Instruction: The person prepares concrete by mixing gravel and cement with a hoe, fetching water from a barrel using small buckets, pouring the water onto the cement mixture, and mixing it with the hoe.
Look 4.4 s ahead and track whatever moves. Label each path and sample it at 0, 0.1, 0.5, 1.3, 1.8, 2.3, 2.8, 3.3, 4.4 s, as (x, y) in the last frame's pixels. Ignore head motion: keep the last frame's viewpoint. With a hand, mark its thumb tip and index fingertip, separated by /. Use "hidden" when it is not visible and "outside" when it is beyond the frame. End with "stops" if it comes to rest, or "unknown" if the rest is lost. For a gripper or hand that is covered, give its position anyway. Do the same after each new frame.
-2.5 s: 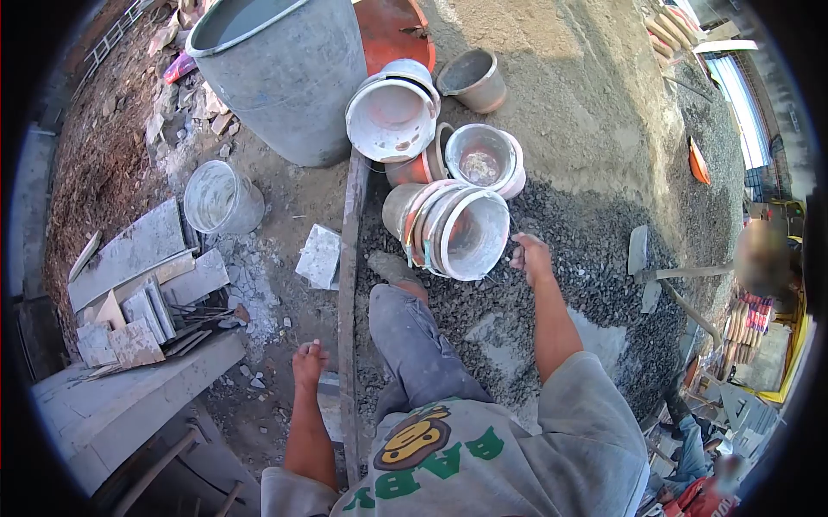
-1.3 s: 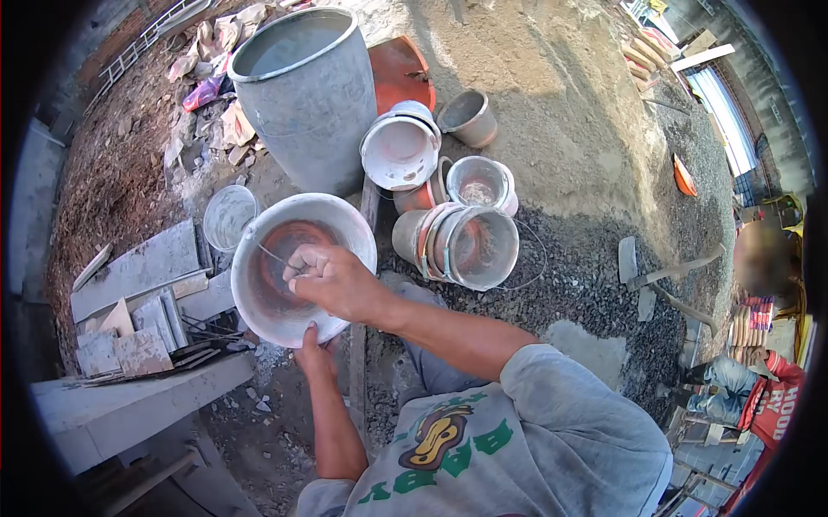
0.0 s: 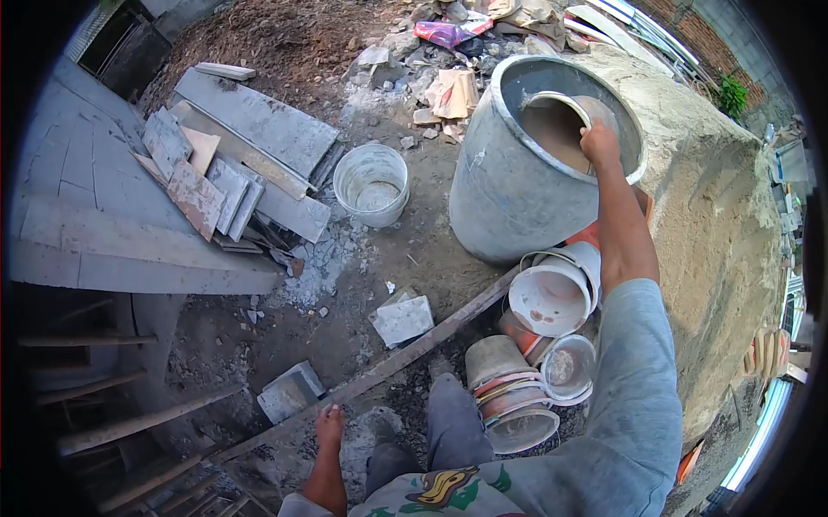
orange cement-stained bucket with wire handle: (564, 131) (556, 129) (574, 124) (600, 110) (654, 71) (370, 442) outside outside outside
left hand: (338, 407)/(335, 405) (345, 406)/(343, 404) (347, 408)/(348, 406) (285, 464)/(288, 464) (317, 461)/(318, 456) (365, 475)/(360, 450) outside/(354, 504) outside outside
right hand: (586, 130)/(592, 124) (593, 125)/(602, 127) (606, 100)/(599, 117) (658, 48)/(654, 52) unknown

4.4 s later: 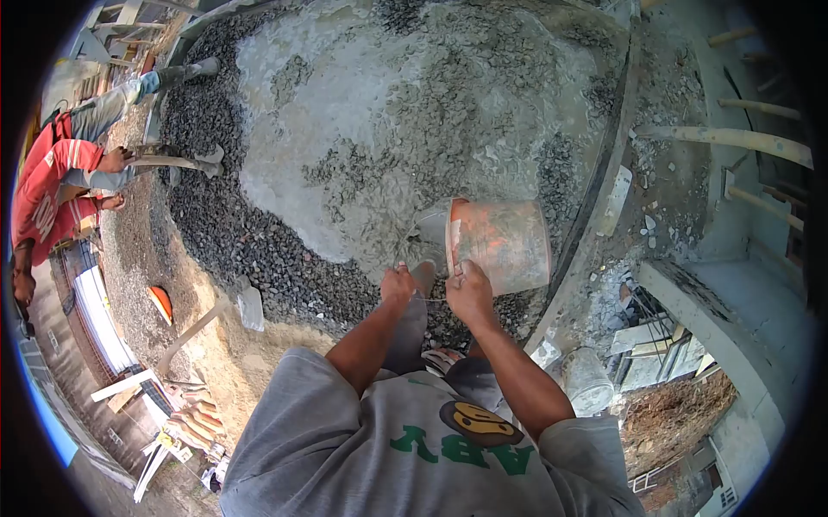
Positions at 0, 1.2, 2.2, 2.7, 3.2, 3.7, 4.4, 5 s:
orange cement-stained bucket with wire handle: (498, 246) (557, 469) (508, 496) (511, 504) (500, 499) outside outside (603, 425)
left hand: (401, 265)/(398, 273) (552, 458)/(553, 451) (563, 425)/(560, 412) (570, 408)/(567, 396) (574, 418)/(572, 405) (585, 346)/(581, 338) (576, 372)/(571, 364) (614, 410)/(598, 403)
right hand: (457, 278)/(462, 271) (517, 488)/(522, 482) (508, 501)/(504, 500) outside/(511, 515) outside outside outside (600, 458)/(597, 449)

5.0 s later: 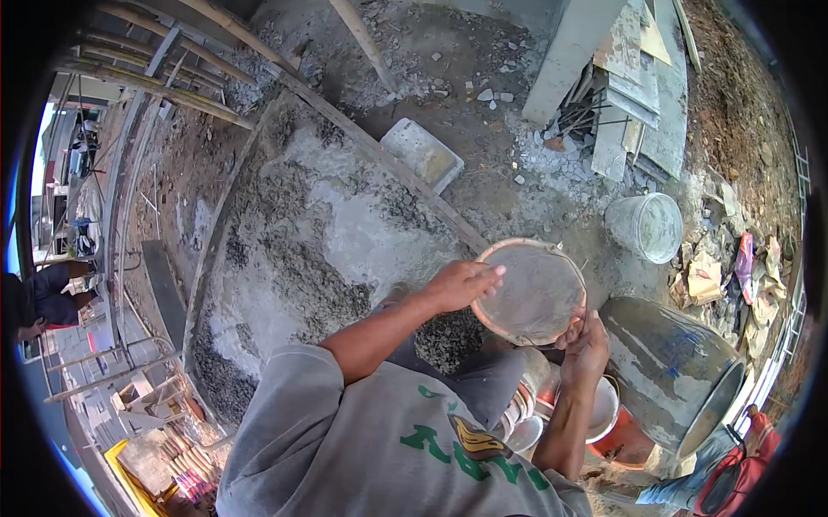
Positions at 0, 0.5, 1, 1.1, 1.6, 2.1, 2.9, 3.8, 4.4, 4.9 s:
orange cement-stained bucket with wire handle: (528, 292) (456, 330) (377, 334) (352, 346) (272, 402) (239, 400) (302, 363) (709, 386) (729, 425) (712, 393)
left hand: (500, 271)/(495, 286) (501, 316)/(512, 337) (355, 362)/(370, 362) (331, 370)/(347, 371) (279, 438)/(290, 435) (278, 444)/(279, 433) (326, 373)/(329, 362) (535, 367)/(534, 353) (544, 326)/(536, 317) (521, 323)/(509, 316)
right hand: (599, 313)/(580, 312) (530, 356)/(537, 328) (444, 311)/(447, 308) (401, 318)/(406, 317) (279, 405)/(283, 402) (251, 438)/(250, 433) (318, 338)/(328, 354) (688, 438)/(691, 432) (725, 452)/(725, 456) (713, 406)/(708, 413)

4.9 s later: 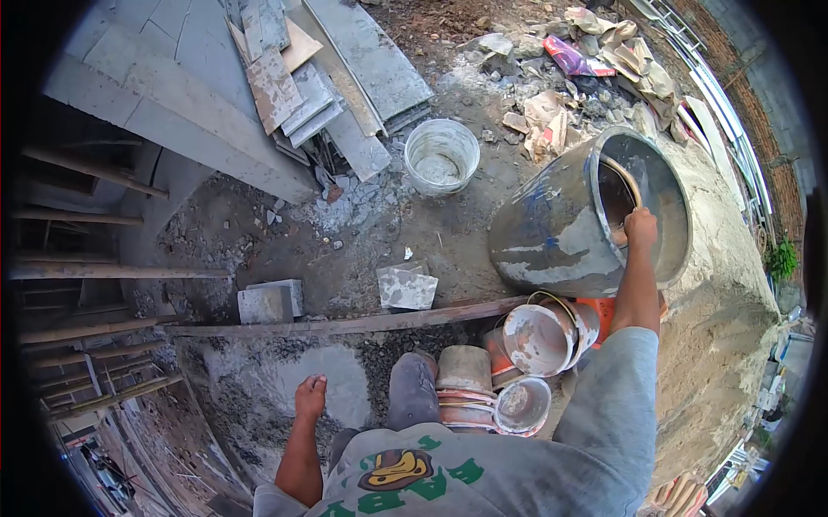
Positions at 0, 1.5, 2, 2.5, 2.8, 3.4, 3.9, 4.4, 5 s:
orange cement-stained bucket with wire handle: (620, 200) (680, 148) (304, 362) (271, 508) (294, 513) (325, 500) outside outside (331, 507)
left hand: (322, 380)/(322, 379) (299, 394)/(301, 393) (280, 429)/(286, 411) (244, 501)/(258, 492) outside outside outside outside outside/(341, 516)

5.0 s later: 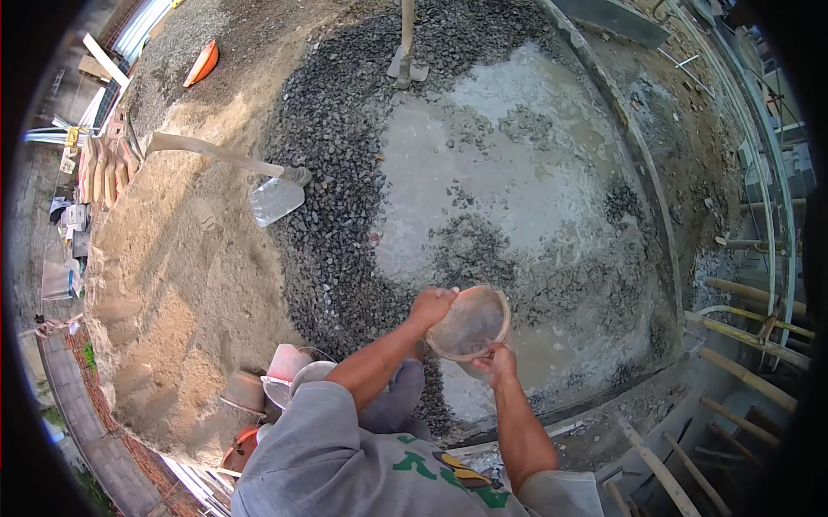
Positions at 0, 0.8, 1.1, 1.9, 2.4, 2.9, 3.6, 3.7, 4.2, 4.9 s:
orange cement-stained bucket with wire handle: (468, 323) (516, 300) (510, 391) (452, 507) (356, 515) (325, 481) (359, 485) (371, 483) (395, 467) (406, 447)
left hand: (456, 290)/(449, 306) (486, 281)/(484, 296) (522, 452)/(522, 442) outside outside (533, 452)/(531, 443) (508, 467)/(511, 456) (510, 470)/(512, 458) (517, 462)/(521, 449) (552, 406)/(549, 393)
right hand: (491, 343)/(487, 344) (528, 337)/(523, 335) (544, 445)/(519, 434) outside outside (296, 494)/(297, 485) (321, 502)/(321, 499) (333, 504)/(333, 500) (382, 505)/(376, 497) (395, 491)/(388, 488)

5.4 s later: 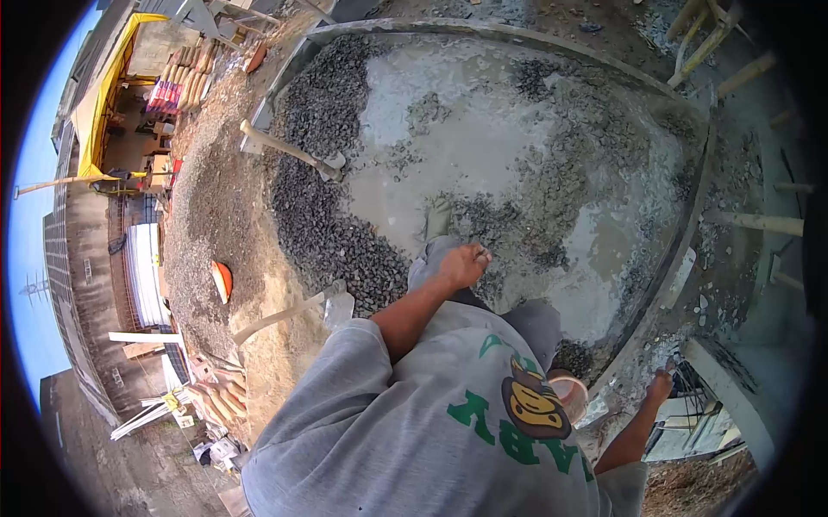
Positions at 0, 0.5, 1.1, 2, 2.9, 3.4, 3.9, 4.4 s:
hoe with wooden handle: (295, 151) (295, 151) (299, 173) (437, 151) (529, 261) (513, 216) (462, 182) (444, 201)
left hand: (488, 257)/(484, 256) (371, 156)/(372, 159) (286, 173)/(285, 172) (401, 158)/(400, 153) (464, 196)/(470, 193) (482, 203)/(470, 201) (404, 150)/(404, 144) (375, 148)/(381, 145)
right hand: (657, 371)/(658, 371) (588, 256)/(590, 259) (537, 302)/(536, 307) (478, 167)/(469, 173) (553, 254)/(550, 254) (542, 211)/(540, 212) (479, 176)/(477, 176) (450, 186)/(448, 186)

